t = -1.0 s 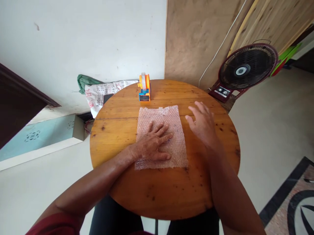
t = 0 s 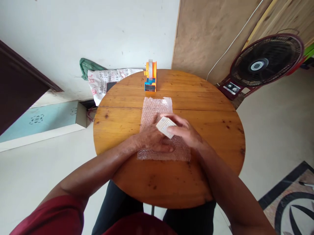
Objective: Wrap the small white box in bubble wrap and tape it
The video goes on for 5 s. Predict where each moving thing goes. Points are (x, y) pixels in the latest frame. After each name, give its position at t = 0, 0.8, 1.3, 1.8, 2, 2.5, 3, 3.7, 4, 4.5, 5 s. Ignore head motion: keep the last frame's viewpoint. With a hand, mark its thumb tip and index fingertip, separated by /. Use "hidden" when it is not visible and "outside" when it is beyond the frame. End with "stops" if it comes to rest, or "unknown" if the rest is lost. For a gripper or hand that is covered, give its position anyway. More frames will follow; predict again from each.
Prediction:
left hand: (171, 149)/(178, 129) (154, 130)/(166, 119) (155, 130)/(166, 119) (155, 130)/(166, 120) (154, 129)/(166, 120) (154, 130)/(165, 120) (154, 130)/(165, 120) (154, 130)/(165, 120) (154, 130)/(167, 121) (163, 134)/(173, 123) (164, 132)/(169, 126)
right hand: (166, 130)/(160, 118) (168, 136)/(161, 118) (170, 135)/(163, 124) (168, 136)/(162, 125) (168, 136)/(162, 124) (169, 135)/(163, 124) (169, 135)/(163, 121) (169, 136)/(163, 120) (170, 135)/(167, 120) (173, 147)/(176, 140) (173, 151)/(167, 154)

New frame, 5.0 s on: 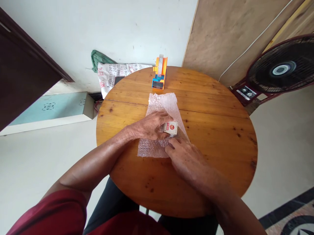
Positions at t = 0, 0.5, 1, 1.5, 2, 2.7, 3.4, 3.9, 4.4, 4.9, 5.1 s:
pink bubble wrap sheet: (162, 127) (160, 121) (162, 119) (163, 120) (168, 121) stops
left hand: (168, 134)/(174, 127) (170, 133)/(179, 127) (171, 128)/(180, 125) (172, 132)/(179, 128) (167, 138)/(168, 128) (169, 140)/(171, 138) (169, 132)/(169, 133) (172, 130)/(171, 130) (170, 130)/(168, 130) stops
right hand: (176, 154)/(169, 157) (180, 135)/(179, 141) (183, 128)/(179, 132) (181, 127)/(179, 131) (181, 129)/(180, 135) (178, 138)/(172, 126) (176, 134)/(170, 125) (182, 131)/(179, 129) (181, 128)/(180, 132) stops

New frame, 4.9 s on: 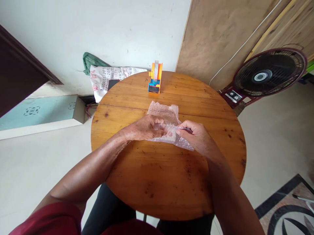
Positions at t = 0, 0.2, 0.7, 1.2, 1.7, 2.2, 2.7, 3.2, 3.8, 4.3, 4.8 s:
left hand: (168, 134)/(165, 133) (169, 135)/(165, 134) (171, 135)/(166, 128) (172, 134)/(165, 127) (170, 132)/(167, 127) (169, 131)/(167, 128) (156, 128)/(159, 126) (150, 129)/(141, 115) (159, 132)/(150, 129) (162, 134)/(160, 132) (165, 129)/(162, 130)
right hand: (179, 130)/(178, 134) (178, 131)/(179, 135) (178, 131)/(178, 135) (178, 130)/(178, 133) (176, 130)/(171, 134) (168, 140)/(168, 139) (168, 139)/(169, 141) (169, 139)/(170, 140) (170, 139)/(169, 140) stops

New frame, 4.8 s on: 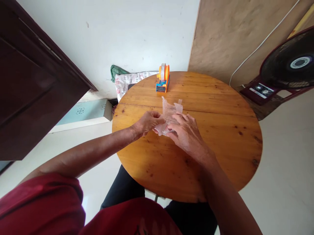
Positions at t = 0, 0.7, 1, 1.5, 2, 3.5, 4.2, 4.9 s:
pink bubble wrap sheet: (169, 119) (171, 117) (172, 118) (176, 122) (178, 123) (176, 121) (176, 122) (172, 119)
left hand: (165, 122)/(163, 122) (165, 131)/(171, 131) (168, 132)/(174, 131) (169, 133)/(173, 129) (169, 134)/(174, 128) (170, 134)/(177, 131) stops
right hand: (168, 131)/(168, 130) (172, 130)/(170, 131) (174, 129)/(173, 130) (183, 123)/(182, 126) (185, 123)/(184, 125) (178, 126)/(182, 126) (182, 129)/(184, 130) (174, 123)/(177, 118)

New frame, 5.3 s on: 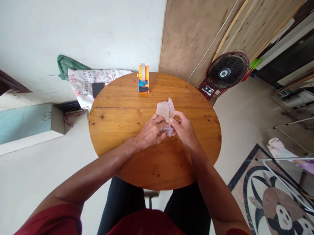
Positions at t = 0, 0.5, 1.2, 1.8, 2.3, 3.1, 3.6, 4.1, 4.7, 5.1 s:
left hand: (165, 132)/(169, 129) (162, 131)/(167, 123) (167, 127)/(164, 130) (164, 127)/(162, 129) (165, 126)/(170, 121) (165, 127)/(166, 127) stops
right hand: (170, 120)/(170, 113) (174, 127)/(170, 113) (175, 127)/(165, 116) (168, 116)/(168, 118) (167, 118)/(166, 120) (168, 108)/(170, 110) (164, 109)/(166, 110) (165, 108)/(164, 106) (163, 111)/(164, 109) (164, 110)/(164, 109)

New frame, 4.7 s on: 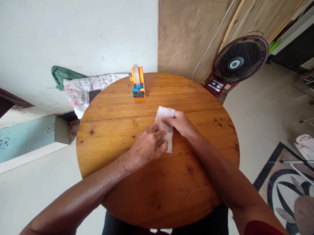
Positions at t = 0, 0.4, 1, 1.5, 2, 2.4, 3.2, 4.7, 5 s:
pink bubble wrap sheet: (166, 129) (166, 128) (165, 129) (166, 131) (165, 137) (165, 142) (164, 147) (165, 132) (163, 132)
left hand: (164, 141)/(165, 140) (164, 141)/(166, 138) (163, 141)/(167, 139) (163, 141)/(164, 132) (162, 140)/(161, 140) (160, 141)/(154, 126) (158, 148)/(167, 134) (172, 135)/(167, 132) (166, 128)/(167, 125)
right hand: (162, 119)/(163, 117) (162, 119)/(163, 117) (162, 123)/(166, 122) (162, 126)/(168, 124) (162, 135)/(169, 133) (162, 145)/(165, 141) (164, 156)/(161, 145) (169, 141)/(164, 124) (168, 133)/(166, 123)

